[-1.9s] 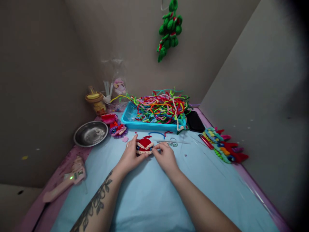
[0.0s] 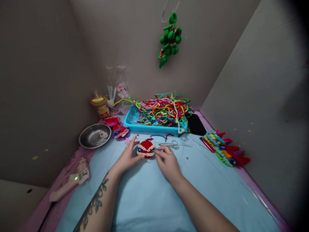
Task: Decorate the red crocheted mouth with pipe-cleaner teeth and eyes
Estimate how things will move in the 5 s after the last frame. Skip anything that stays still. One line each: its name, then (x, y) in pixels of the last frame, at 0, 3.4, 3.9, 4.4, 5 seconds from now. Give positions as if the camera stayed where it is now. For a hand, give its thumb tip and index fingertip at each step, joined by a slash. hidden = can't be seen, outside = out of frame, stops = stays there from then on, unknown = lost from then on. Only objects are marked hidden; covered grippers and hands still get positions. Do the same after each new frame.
pink hot glue gun: (75, 180) (132, 147) (137, 148) (139, 150) (145, 165)
blue craft eye: (140, 150) (143, 151) (146, 153) (148, 153) (166, 147)
left hand: (143, 156)/(137, 137) (138, 151)/(137, 141) (142, 154)/(140, 154) (144, 156)/(142, 155) (148, 168)/(145, 155)
right hand: (158, 154)/(152, 152) (151, 154)/(147, 154) (151, 155)/(147, 155) (151, 155)/(148, 155) (165, 148)/(164, 147)

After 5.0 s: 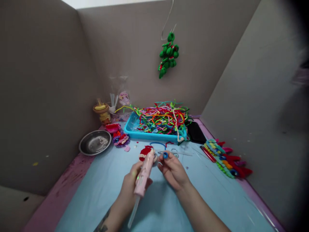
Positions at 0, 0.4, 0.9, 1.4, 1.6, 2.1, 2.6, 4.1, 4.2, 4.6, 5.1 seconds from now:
pink hot glue gun: (144, 174) (153, 186) (151, 182) (151, 182) (151, 182) (94, 179) hidden (66, 189) stops
blue craft eye: (165, 156) (167, 159) (167, 159) (166, 157) (165, 157) (158, 156) (149, 161) (161, 152) (159, 154) (153, 158) (152, 158)
left hand: (147, 177)/(144, 164) (153, 182)/(150, 185) (153, 184)/(148, 188) (153, 184)/(151, 187) (152, 186)/(152, 189) (95, 186)/(94, 175) unknown
right hand: (164, 157)/(164, 156) (167, 160)/(165, 160) (167, 160)/(164, 160) (166, 157)/(164, 157) (165, 157)/(164, 157) (161, 157)/(161, 158) (153, 162)/(150, 163) (162, 153)/(161, 153) (161, 155)/(160, 155) (158, 158)/(154, 158) (158, 158)/(153, 157)

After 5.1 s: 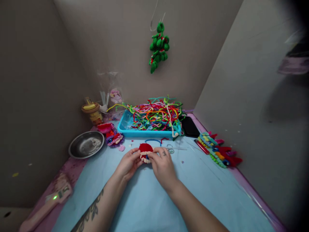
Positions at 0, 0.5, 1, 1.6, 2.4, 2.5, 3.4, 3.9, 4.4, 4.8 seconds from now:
blue craft eye: (147, 157) (139, 155) (140, 155) (142, 154) (142, 155) (142, 155) (143, 150) (136, 145) (140, 146) (141, 147)
left hand: (142, 152)/(141, 150) (138, 150)/(141, 143) (140, 149)/(142, 149) (136, 155)/(139, 154) (139, 156)/(141, 156) (139, 156)/(141, 156) (149, 161)/(141, 143) (144, 154)/(130, 139) (148, 157)/(134, 140) (149, 158)/(134, 139)
right hand: (154, 156)/(148, 156) (154, 157)/(153, 150) (153, 163)/(153, 155) (153, 160)/(153, 152) (152, 159)/(152, 151) (152, 159)/(151, 152) (154, 157)/(154, 150) (156, 157)/(156, 157) stops

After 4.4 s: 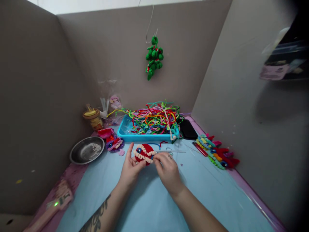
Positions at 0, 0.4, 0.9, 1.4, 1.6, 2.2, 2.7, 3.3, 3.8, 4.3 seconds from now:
red crocheted mouth with cream trim: (144, 154) (144, 154) (144, 153) (140, 149) (141, 150) (147, 153) (143, 152) (145, 154) stops
blue craft eye: (139, 150) (140, 151) (141, 153) (132, 149) (133, 150) (139, 154) (135, 152) (138, 151) stops
left hand: (147, 161)/(133, 144) (147, 161)/(133, 144) (149, 162)/(135, 144) (141, 156)/(134, 143) (143, 158)/(141, 145) (146, 161)/(144, 148) (148, 160)/(140, 146) (148, 161)/(134, 147) (150, 163)/(135, 146) (150, 163)/(135, 146)
right hand: (156, 160)/(152, 160) (156, 159)/(152, 161) (153, 161)/(151, 160) (156, 156)/(156, 153) (153, 156)/(152, 154) (156, 154)/(155, 151) (151, 157)/(152, 155) (154, 160)/(150, 161) stops

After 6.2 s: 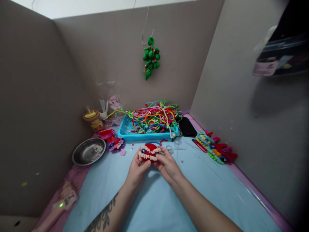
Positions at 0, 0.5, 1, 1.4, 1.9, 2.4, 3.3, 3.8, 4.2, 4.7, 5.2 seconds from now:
red crocheted mouth with cream trim: (150, 153) (147, 152) (147, 153) (146, 153) (144, 153) (144, 152) (144, 153) (145, 152) (147, 152) stops
left hand: (151, 161)/(146, 147) (147, 159)/(142, 145) (142, 154)/(146, 149) (147, 156)/(146, 151) (148, 157)/(145, 151) (148, 158)/(145, 151) (148, 157)/(146, 150) (139, 152)/(143, 148) (138, 152)/(143, 147) (142, 154)/(142, 147) (139, 153)/(141, 146)
right hand: (156, 154)/(159, 147) (154, 156)/(156, 149) (160, 151)/(161, 149) (155, 157)/(151, 159) (154, 157)/(151, 159) (154, 158)/(152, 160) (153, 158)/(151, 160) (159, 154)/(159, 148) (153, 159)/(154, 146) (153, 160)/(156, 148) (154, 158)/(156, 149)

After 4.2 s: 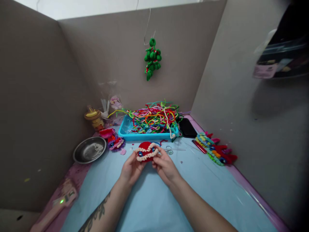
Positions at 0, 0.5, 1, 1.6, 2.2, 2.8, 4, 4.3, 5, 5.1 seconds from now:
blue craft eye: (140, 154) (140, 153) (142, 152) (141, 152) (142, 154) (141, 150) hidden hidden (139, 147) (139, 148)
left hand: (138, 152)/(142, 147) (142, 154)/(142, 147) (139, 152)/(141, 146) (142, 156)/(143, 145) (141, 154)/(145, 148) (144, 158)/(139, 145) (150, 166)/(145, 149) (149, 161)/(140, 145) (142, 154)/(138, 145) (142, 154)/(138, 145)
right hand: (152, 158)/(154, 146) (152, 159)/(155, 148) (153, 158)/(156, 149) (153, 159)/(156, 149) (156, 154)/(157, 148) (155, 154)/(156, 150) (154, 157)/(151, 159) (156, 154)/(153, 155) (154, 157)/(149, 157) (153, 158)/(149, 156)

